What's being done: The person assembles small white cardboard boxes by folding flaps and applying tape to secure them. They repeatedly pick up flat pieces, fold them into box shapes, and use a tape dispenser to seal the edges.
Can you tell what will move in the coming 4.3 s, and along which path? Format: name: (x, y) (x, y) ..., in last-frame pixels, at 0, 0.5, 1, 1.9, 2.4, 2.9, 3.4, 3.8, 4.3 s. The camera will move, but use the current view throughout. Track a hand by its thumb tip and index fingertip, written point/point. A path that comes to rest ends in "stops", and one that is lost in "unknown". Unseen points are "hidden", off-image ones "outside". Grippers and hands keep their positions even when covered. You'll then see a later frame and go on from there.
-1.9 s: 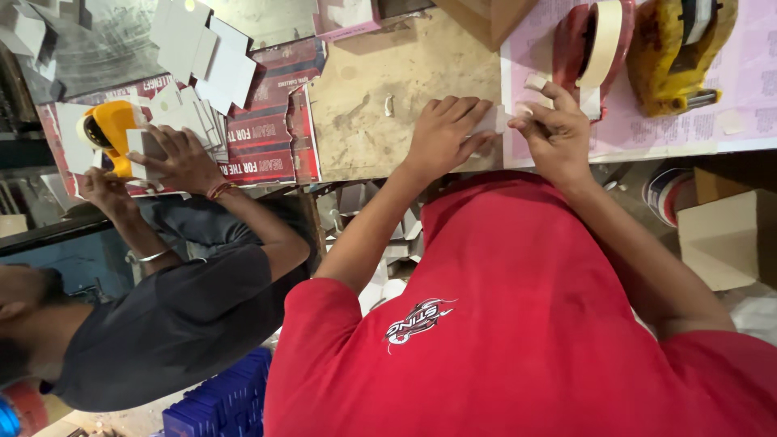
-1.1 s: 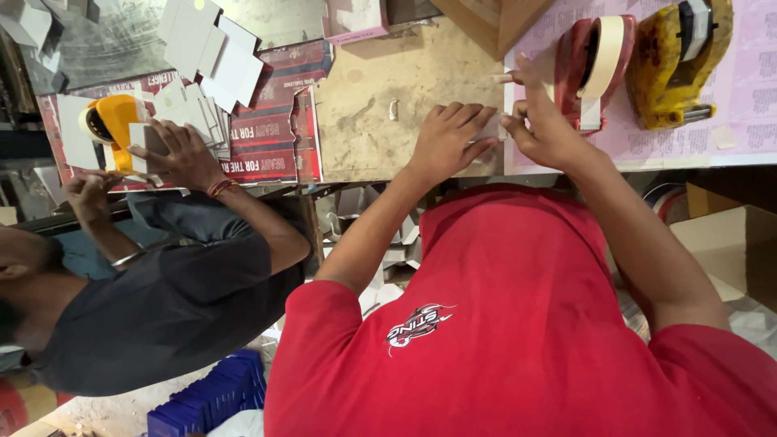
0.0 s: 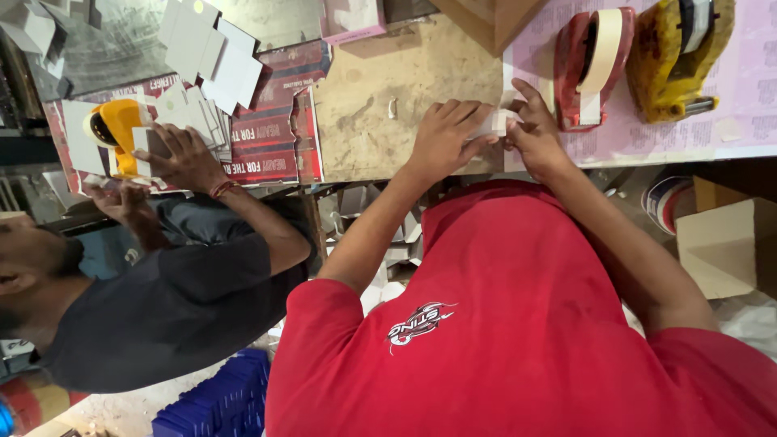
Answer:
small white cardboard box: (492, 125) (474, 114) (474, 109) (467, 100) (477, 103) (476, 101) (475, 83) (475, 115) (487, 121)
left hand: (494, 139)/(491, 106) (493, 143)/(477, 118) (464, 146)/(430, 111) (458, 103)/(430, 85) (469, 113)/(440, 99) (447, 108)/(448, 78) (491, 142)/(467, 120) (481, 142)/(475, 95) (494, 140)/(493, 101)
right hand: (504, 118)/(513, 77) (522, 112)/(505, 124) (506, 134)/(496, 131) (532, 113)/(525, 104) (505, 118)/(509, 79) (502, 89)/(506, 69) (495, 96)/(492, 91) (490, 118)/(484, 109) (493, 115)/(488, 114)

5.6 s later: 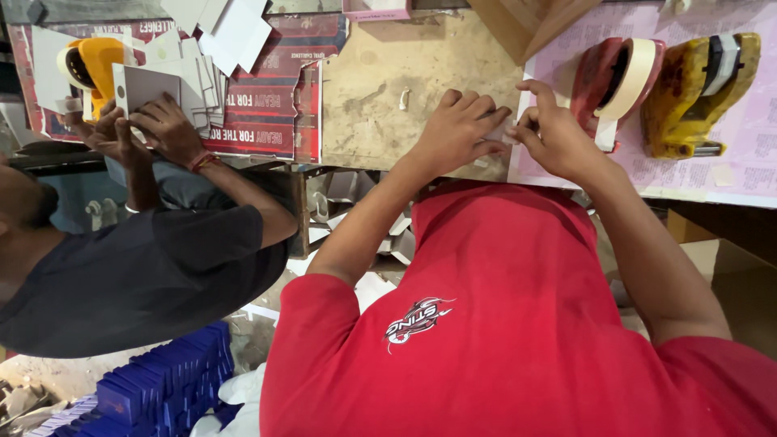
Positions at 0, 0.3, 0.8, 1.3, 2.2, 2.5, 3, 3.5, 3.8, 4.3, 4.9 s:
small white cardboard box: (497, 131) (498, 132) (496, 131) (498, 126) (498, 126) (494, 123) (431, 195) (362, 236) hidden hidden hidden
left hand: (501, 153)/(507, 110) (501, 153)/(507, 109) (499, 150)/(506, 108) (496, 149)/(505, 108) (507, 147)/(511, 110) (508, 145)/(506, 110) (455, 200)/(431, 196) (391, 232)/(377, 234) (405, 257)/(389, 254) (411, 244)/(394, 242) (408, 233)/(385, 225)
right hand: (513, 132)/(521, 86) (516, 134)/(527, 97) (504, 127)/(521, 91) (503, 131)/(529, 84) (498, 122)/(488, 112) (499, 112)/(488, 109) (508, 105)/(504, 95) (509, 104)/(506, 95) (522, 99)/(523, 92) (548, 94)/(543, 88) (565, 90)/(565, 85)

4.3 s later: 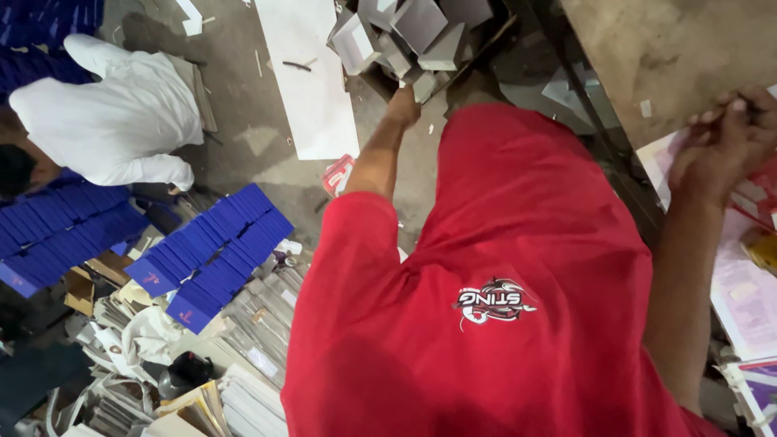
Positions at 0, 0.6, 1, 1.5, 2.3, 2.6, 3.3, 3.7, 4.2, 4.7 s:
brown carton of small boxes: (419, 34) (419, 34) (419, 34) (419, 34) (419, 34) (419, 34) (419, 34) (419, 34) (441, 10) (457, 34)
small white cardboard box: (422, 86) (429, 79) (424, 79) (423, 101) (432, 61) (430, 39) outside outside outside hidden
left hand: (432, 95)/(416, 75) (437, 79)/(422, 46) (441, 81)/(415, 54) (454, 100)/(430, 80) (447, 83)/(443, 82) (432, 70)/(432, 65) (457, 21)/outside (472, 64)/(480, 23) (471, 74)/(469, 66) (521, 99)/(513, 76)
right hand: (740, 98)/(747, 87) (750, 111)/(757, 105) (745, 122)/(753, 120) (729, 125)/(735, 122) (740, 137)/(733, 135) (727, 125)/(732, 122) (730, 128)/(731, 124) (717, 128)/(723, 119) outside/(750, 240) unknown

